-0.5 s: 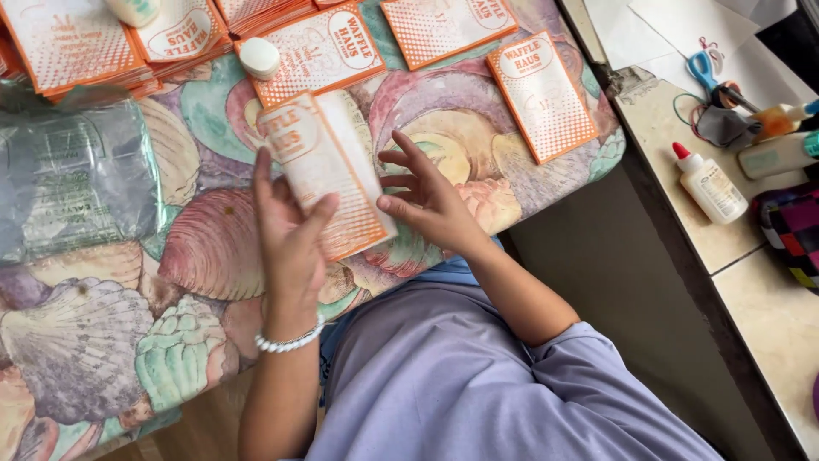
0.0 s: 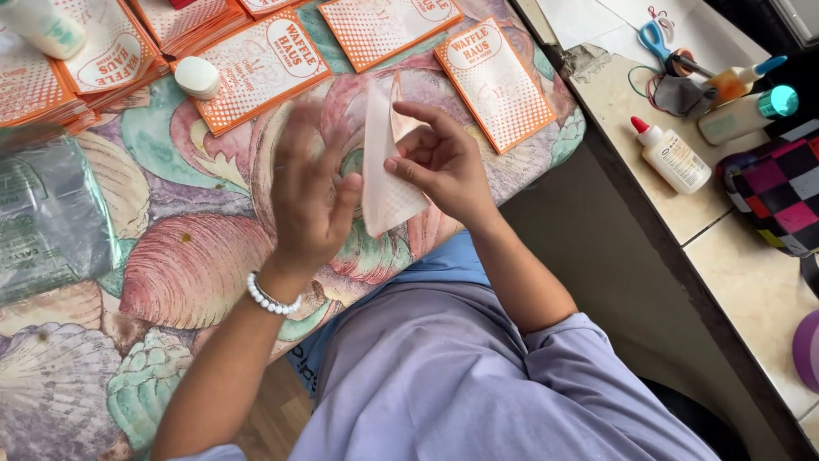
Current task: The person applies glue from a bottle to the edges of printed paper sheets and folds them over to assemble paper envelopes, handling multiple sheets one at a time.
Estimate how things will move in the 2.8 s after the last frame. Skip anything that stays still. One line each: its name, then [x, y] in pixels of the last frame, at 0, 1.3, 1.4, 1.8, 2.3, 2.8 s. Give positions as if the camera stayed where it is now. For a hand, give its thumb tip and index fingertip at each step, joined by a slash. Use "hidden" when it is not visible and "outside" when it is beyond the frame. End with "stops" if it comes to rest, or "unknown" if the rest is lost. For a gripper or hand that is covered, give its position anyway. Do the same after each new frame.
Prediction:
orange and white printed paper sheet: [392, 164] [378, 127] [376, 123] [380, 132] stops
white glue bottle with red tip: [673, 158] [673, 158] [673, 158] [673, 154] [762, 138] [491, 147]
left hand: [354, 177]/[347, 123] [365, 202]/[390, 163] [372, 201]/[394, 159] [356, 172]/[372, 148] [351, 179]/[359, 147] [362, 200]/[364, 157]
right hand: [385, 165]/[399, 101] [640, 151]/[661, 121] [658, 182]/[694, 148] [668, 180]/[688, 147] [775, 132]/[787, 136] [486, 144]/[498, 133]

